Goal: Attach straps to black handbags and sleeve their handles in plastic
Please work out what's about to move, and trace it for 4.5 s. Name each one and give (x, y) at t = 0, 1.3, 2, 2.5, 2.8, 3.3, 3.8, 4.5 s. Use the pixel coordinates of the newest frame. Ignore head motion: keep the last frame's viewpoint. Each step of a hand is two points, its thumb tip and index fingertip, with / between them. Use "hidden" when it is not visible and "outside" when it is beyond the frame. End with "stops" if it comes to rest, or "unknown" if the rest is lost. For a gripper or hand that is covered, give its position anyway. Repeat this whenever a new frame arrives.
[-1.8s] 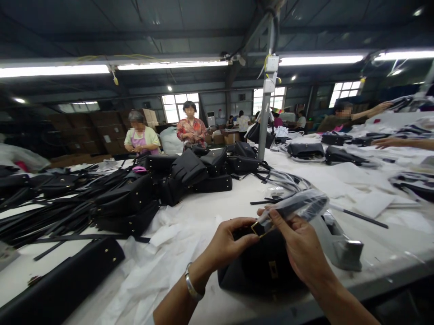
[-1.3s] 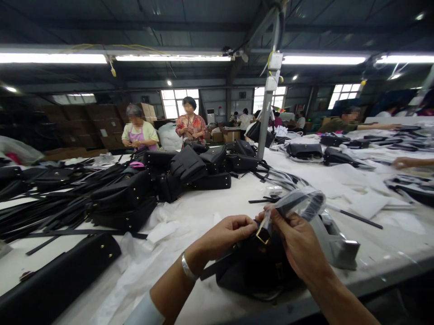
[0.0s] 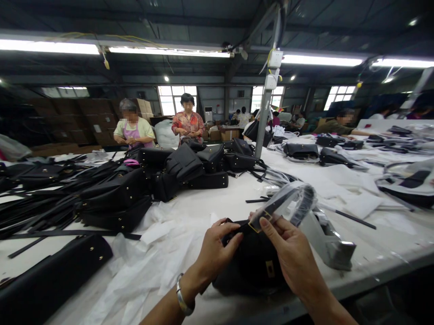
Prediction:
black handbag with gold clasp: (252, 262) (254, 263) (240, 266) (256, 265) (259, 264) (261, 270) stops
plastic-wrapped black strap with gold buckle: (288, 193) (295, 204) (264, 206) (268, 202) (270, 199) (273, 202) (270, 199) (278, 200)
left hand: (243, 235)/(247, 232) (234, 251)/(235, 249) (227, 260)/(228, 258) (251, 250)/(246, 231) (249, 248)/(245, 235) (257, 257)/(251, 241) (252, 254)/(246, 235) (226, 257)/(223, 254)
right hand: (260, 221)/(254, 213) (260, 229)/(252, 232) (253, 271)/(247, 267) (275, 221)/(280, 231) (268, 238)/(276, 253) (262, 242)/(274, 253) (254, 243)/(259, 245) (257, 234)/(253, 244)

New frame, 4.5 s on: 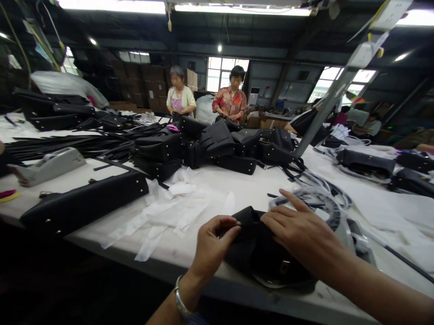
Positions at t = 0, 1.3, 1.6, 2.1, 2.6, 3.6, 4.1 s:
plastic-wrapped black strap with gold buckle: (315, 197) (313, 197) (315, 200) (314, 200) (326, 199) (328, 193) (286, 192)
left hand: (237, 227)/(234, 223) (239, 227)/(244, 225) (240, 228)/(244, 227) (242, 228)/(240, 227) (243, 226)/(242, 225) (276, 212)/(278, 200) (267, 185)/(262, 183)
right hand: (275, 221)/(267, 228) (247, 229)/(250, 233) (246, 232)/(249, 233) (247, 231)/(251, 231) (250, 232)/(250, 230) (389, 216)/(389, 208) (334, 218)/(319, 223)

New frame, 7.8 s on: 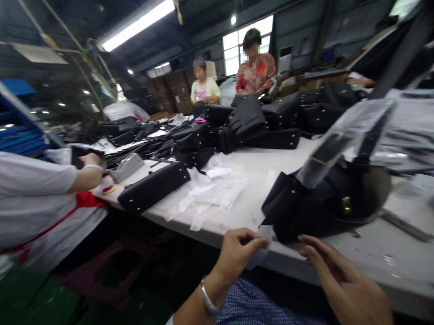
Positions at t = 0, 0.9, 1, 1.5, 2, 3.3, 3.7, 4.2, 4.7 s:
plastic-wrapped black strap with gold buckle: (353, 126) (360, 126) (359, 127) (359, 127) (360, 127) (359, 126) (361, 128) (361, 123) (354, 123)
small clear plastic sleeve: (261, 244) (239, 254) (239, 255) (243, 256) (248, 257) (249, 250) (269, 220) (279, 205) (279, 201)
left hand: (270, 240)/(268, 245) (244, 252)/(242, 256) (245, 254)/(241, 259) (247, 254)/(248, 256) (250, 253)/(253, 256) (252, 234)/(255, 239) (275, 210)/(277, 215) (284, 195)/(285, 200) (278, 205)/(276, 208)
right hand: (311, 255)/(309, 241) (267, 223)/(271, 238) (268, 223)/(270, 238) (266, 224)/(267, 238) (267, 223)/(269, 237) (269, 222)/(271, 235) (283, 216)/(274, 222) (284, 206)/(278, 208) (283, 204)/(278, 207)

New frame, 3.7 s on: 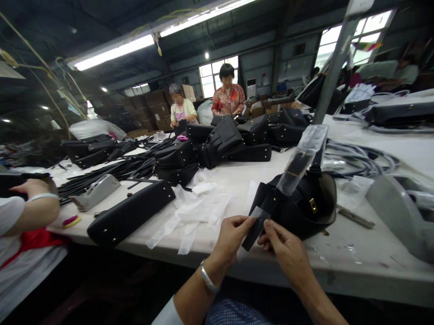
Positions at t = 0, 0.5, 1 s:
small clear plastic sleeve: (254, 227) (260, 213) (260, 208)
left hand: (257, 217)/(260, 222) (263, 203)/(265, 207) (260, 212)/(258, 216)
right hand: (264, 222)/(259, 229) (265, 213)/(260, 215) (263, 211)/(260, 214)

